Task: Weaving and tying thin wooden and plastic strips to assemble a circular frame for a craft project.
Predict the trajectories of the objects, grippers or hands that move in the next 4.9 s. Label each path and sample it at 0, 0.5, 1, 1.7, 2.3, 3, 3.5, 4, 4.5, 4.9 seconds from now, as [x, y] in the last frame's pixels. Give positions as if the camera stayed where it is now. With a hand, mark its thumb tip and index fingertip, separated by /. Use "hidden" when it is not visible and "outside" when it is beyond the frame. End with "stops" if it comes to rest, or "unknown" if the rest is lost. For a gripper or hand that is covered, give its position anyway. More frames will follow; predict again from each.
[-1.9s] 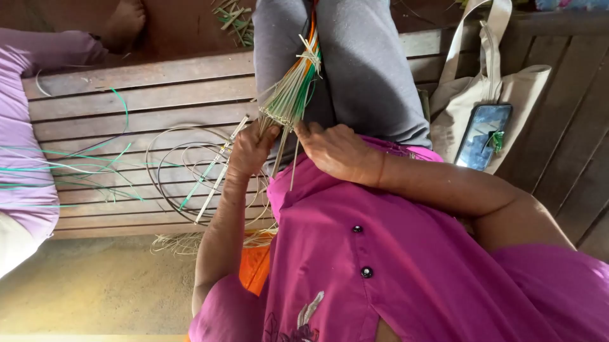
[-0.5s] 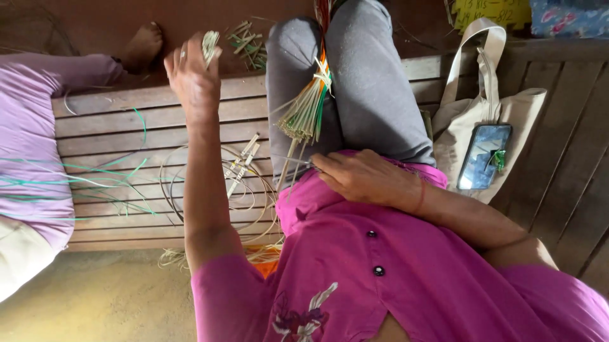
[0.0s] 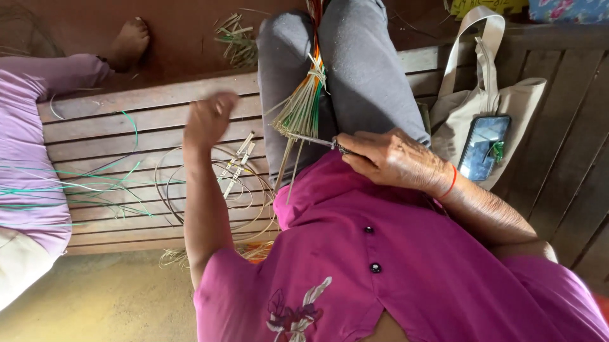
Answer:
tied bundle of pale, orange and green strips: [306, 93] [306, 93] [306, 93] [306, 93] [327, 96] [293, 89] [304, 91] [315, 92] stops
black-handled knife: [328, 143] [326, 156] [311, 144] [309, 154] outside [447, 158] [442, 166] [442, 166] [442, 166] hidden
small green packet: [496, 150] [496, 150] [496, 150] [496, 150] [496, 150] [496, 150] [496, 150] [496, 150] [525, 150] [403, 128]
left hand: [238, 99]/[229, 113] [289, 150]/[294, 145] [291, 145]/[294, 158] [177, 101]/[135, 78] [330, 124]/[332, 90] [249, 119]/[266, 85] [269, 117]/[278, 82] [283, 121]/[286, 95] [259, 121]/[265, 93] [341, 169]/[338, 148]
right hand: [347, 157]/[328, 137] [345, 166]/[326, 152] [328, 154]/[310, 137] [325, 164]/[315, 151] outside/[575, 162] [440, 166]/[452, 158] [488, 161]/[494, 161] [515, 152]/[520, 145] [523, 153]/[524, 147] [402, 138]/[410, 119]

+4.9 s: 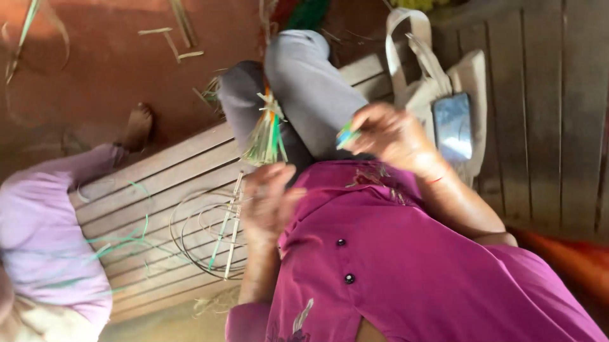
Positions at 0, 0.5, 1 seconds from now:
tied bundle of pale, orange and green strips: [268, 125] [268, 125] [241, 95]
small green packet: [346, 136] [198, 125] hidden
left hand: [303, 187]/[292, 169] [187, 123]/[183, 110] [264, 137]/[207, 99]
right hand: [347, 145]/[347, 127] [288, 106]/[265, 96] [244, 105]/[253, 91]

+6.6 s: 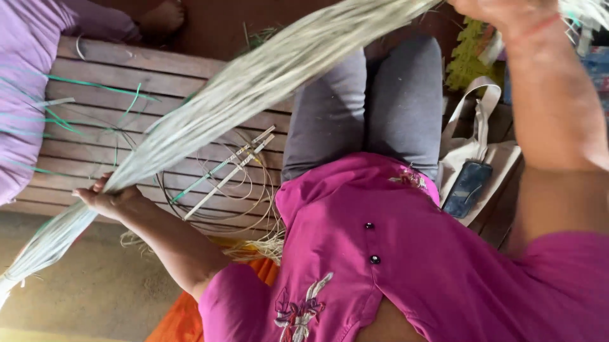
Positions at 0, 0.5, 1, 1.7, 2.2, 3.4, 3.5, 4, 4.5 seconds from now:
tied bundle of pale, orange and green strips: [257, 81] [217, 114] [207, 108] [209, 99] [194, 95] [194, 95] [194, 95] [197, 111] [213, 94]
left hand: [70, 189]/[91, 191] [77, 193]/[99, 199] [109, 175]/[128, 193] [168, 135]/[154, 127] [244, 111]/[232, 96] [250, 97]/[247, 85] [255, 90]/[255, 82] [237, 105]/[237, 105] [261, 82]/[257, 82]

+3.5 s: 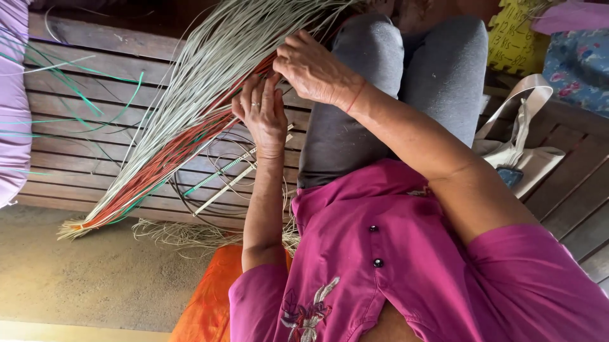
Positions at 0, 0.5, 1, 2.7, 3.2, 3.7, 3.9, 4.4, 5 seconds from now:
tied bundle of pale, orange and green strips: [205, 100] [206, 105] [222, 93] [197, 95] stops
long green plastic strip: hidden hidden [408, 27] [346, 117] [383, 142] [501, 79] [554, 51] [550, 43] outside
double hoop frame with pale stick and yellow binding: [233, 181] [233, 181] [233, 181] [233, 181] [233, 181] [233, 181] [245, 186] [248, 215] [361, 73]
left hand: [278, 90]/[277, 79] [252, 98]/[251, 96] [287, 85]/[282, 84] [404, 114]/[413, 106] [267, 153]/[272, 154] [211, 196]/[214, 194] [231, 205]/[231, 191] [234, 236]/[234, 230] [361, 99]/[353, 95]

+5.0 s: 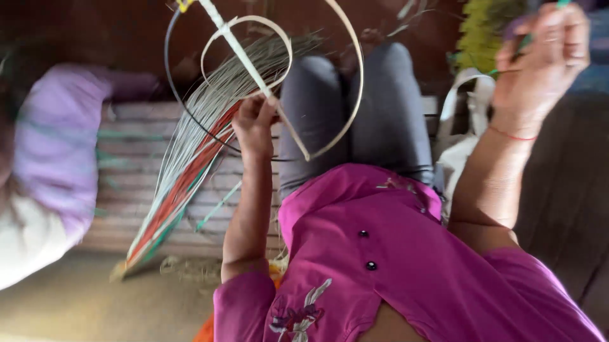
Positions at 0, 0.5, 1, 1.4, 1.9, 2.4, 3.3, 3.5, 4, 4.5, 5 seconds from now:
long green plastic strip: [523, 43] [360, 104] [340, 100] [337, 107] [337, 108] [339, 109] [351, 110] [352, 110] [341, 100] [371, 76] [327, 96]
double hoop frame with pale stick and yellow binding: [259, 78] [360, 77] [351, 68] [348, 72] [342, 79] [342, 80] [357, 69] [356, 69] [350, 71] [349, 66] [341, 76]
left hand: [272, 99]/[271, 99] [345, 104]/[343, 99] [264, 100]/[270, 106] [266, 93]/[266, 89] [269, 90]/[269, 90] [278, 138]/[276, 142] [346, 108]/[347, 106] [346, 108]/[347, 106] [338, 100]/[340, 101] [320, 92]/[313, 95] [274, 107]/[270, 107]
right hand: [552, 10]/[548, 21] [381, 105]/[375, 102] [349, 104]/[345, 100] [347, 111]/[345, 108] [348, 112]/[345, 110] [348, 112]/[345, 110] [384, 66]/[382, 66] [381, 72]/[384, 81] [341, 106]/[344, 99] [329, 95]/[325, 83] [343, 90]/[342, 93]

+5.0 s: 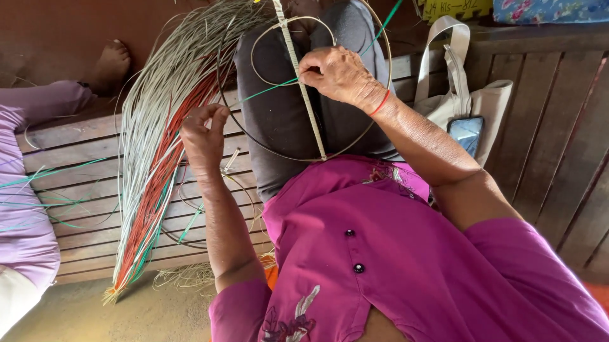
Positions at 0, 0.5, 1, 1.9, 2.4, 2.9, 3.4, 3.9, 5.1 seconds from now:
long green plastic strip: [285, 84] [290, 85] [290, 86] [323, 65] [337, 70] [323, 154] [326, 160] [325, 167] [343, 94]
left hand: [226, 108]/[222, 109] [219, 111]/[224, 113] [224, 113]/[228, 115] [275, 87]/[273, 86] [293, 87]/[291, 86] [324, 162]/[313, 154] [324, 160]/[321, 158] [327, 164]/[325, 162] [306, 111]/[304, 99]
right hand: [304, 73]/[303, 76] [309, 76]/[308, 80] [311, 78]/[306, 81] [377, 48]/[370, 55] [392, 50]/[382, 54] [327, 148]/[333, 148] [329, 157]/[332, 157] [330, 162]/[331, 163] [388, 81]/[383, 87]

